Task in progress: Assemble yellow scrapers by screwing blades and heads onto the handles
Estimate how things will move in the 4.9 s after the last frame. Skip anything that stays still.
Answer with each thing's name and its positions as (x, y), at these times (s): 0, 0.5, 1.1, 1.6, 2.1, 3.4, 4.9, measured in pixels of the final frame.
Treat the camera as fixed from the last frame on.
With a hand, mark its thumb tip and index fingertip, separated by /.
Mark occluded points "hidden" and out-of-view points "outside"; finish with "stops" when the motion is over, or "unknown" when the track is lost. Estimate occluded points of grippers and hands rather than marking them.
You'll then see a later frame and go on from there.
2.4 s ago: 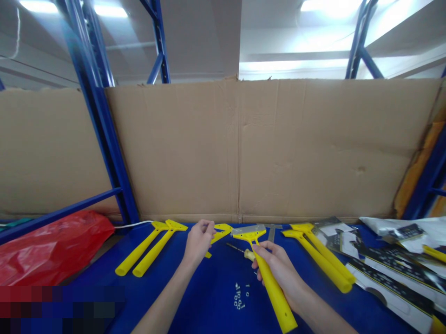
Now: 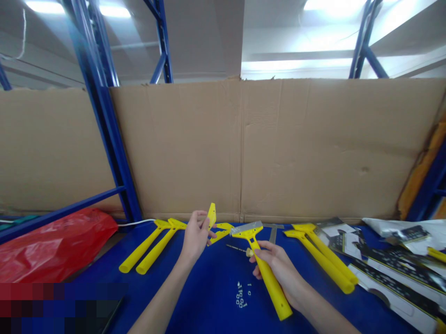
yellow scraper head plate: (211, 216) (212, 213) (209, 216) (224, 212) (237, 219) (246, 231) (231, 285)
left hand: (212, 216)/(208, 215) (216, 215)/(214, 209) (209, 212)/(209, 217) (221, 220)/(218, 220) (228, 225)/(225, 222) (236, 233)/(234, 232) (234, 278)/(229, 266)

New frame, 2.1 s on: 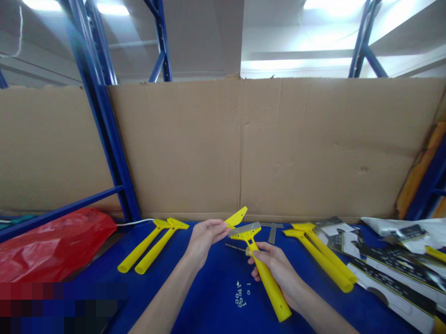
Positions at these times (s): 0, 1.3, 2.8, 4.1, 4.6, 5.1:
metal scraper blade: (245, 228) hidden (245, 228) (232, 226) (232, 226) hidden
yellow scraper head plate: (236, 218) (245, 231) (230, 284) (218, 225) (219, 246) hidden
left hand: (227, 225)/(225, 221) (235, 232)/(233, 232) (233, 278)/(229, 265) (213, 227)/(216, 227) (213, 234)/(214, 238) (225, 237)/(234, 222)

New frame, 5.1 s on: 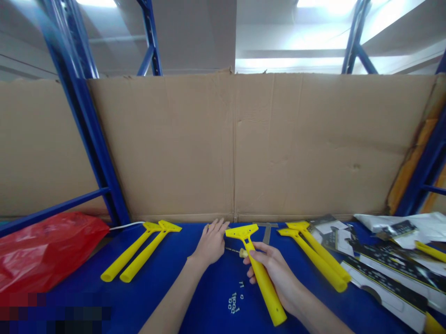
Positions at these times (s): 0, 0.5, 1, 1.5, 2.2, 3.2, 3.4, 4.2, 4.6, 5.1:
metal scraper blade: hidden hidden hidden (228, 222) (240, 220) (242, 229) stops
left hand: (219, 239)/(228, 222) (221, 237)/(222, 241) (221, 236)/(222, 240) (219, 228)/(224, 226) (232, 226)/(230, 227) (232, 229)/(231, 231) (231, 228)/(231, 230) (231, 232)/(232, 230) (232, 232)/(234, 231) (229, 226)/(230, 227)

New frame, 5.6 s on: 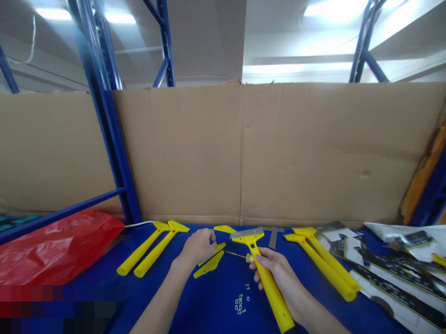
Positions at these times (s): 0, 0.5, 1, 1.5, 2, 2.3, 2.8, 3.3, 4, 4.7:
metal scraper blade: (247, 233) (248, 233) (248, 233) (247, 233) (256, 232) (257, 234) hidden hidden (252, 229) (250, 231)
yellow scraper head plate: (215, 251) (218, 236) (213, 219) (227, 214) (246, 228) (248, 233) (248, 233) stops
left hand: (212, 242)/(215, 242) (209, 239)/(213, 241) (212, 223)/(212, 221) (224, 218)/(223, 219) (235, 227)/(238, 229) (236, 231)/(239, 233) (239, 231)/(242, 233) (243, 235)/(245, 233) (241, 235)/(248, 234) (246, 254)/(243, 260)

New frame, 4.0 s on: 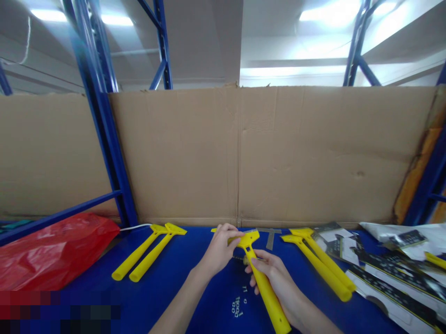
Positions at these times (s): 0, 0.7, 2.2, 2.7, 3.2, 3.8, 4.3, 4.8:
left hand: (239, 237)/(246, 236) (243, 256)/(240, 263) (231, 242)/(233, 247) (231, 239)/(233, 243) (230, 240)/(232, 239) (231, 240)/(231, 237) (231, 239)/(231, 238) (229, 245)/(237, 236)

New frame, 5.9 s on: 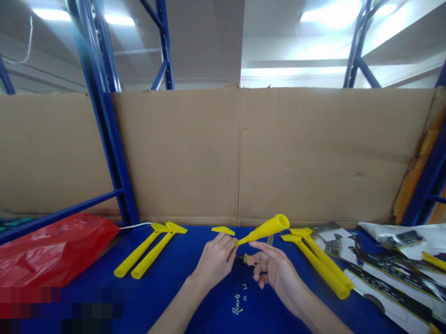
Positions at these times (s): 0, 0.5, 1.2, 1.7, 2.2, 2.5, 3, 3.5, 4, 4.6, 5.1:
yellow scraper handle: (263, 231) (232, 213) (230, 211) (233, 211) (234, 209) (233, 209) (225, 211) (221, 210) (218, 210) (222, 212) (224, 212)
metal scraper blade: (246, 236) (245, 241) (245, 240) hidden hidden hidden (243, 237) (238, 235) (235, 235) (238, 236) hidden
yellow scraper head plate: (245, 236) (244, 235) (244, 234) (247, 232) (247, 232) (246, 231) (240, 233) (235, 230) (232, 230) (235, 232) (236, 235)
yellow and black screwdriver: (248, 260) (248, 260) (248, 260) (248, 260) (248, 260) (248, 260) (248, 260) (258, 256) (258, 240) (255, 244) (255, 246)
left hand: (235, 246)/(239, 246) (238, 241)/(241, 246) (239, 240)/(240, 243) (240, 241)/(244, 246) (242, 245)/(246, 246) (244, 245)/(247, 247) (240, 242)/(241, 244) (233, 240)/(235, 240) (233, 239)/(233, 242) (234, 241)/(234, 244) (232, 244)/(235, 244)
right hand: (258, 244)/(249, 243) (251, 287)/(241, 292) (247, 259)/(244, 268) (241, 240)/(237, 243) (242, 241)/(239, 246) (243, 240)/(245, 241) (249, 249)/(250, 249) (276, 260)/(267, 248) (277, 242)/(273, 239) (272, 247)/(268, 244) (272, 251)/(266, 241)

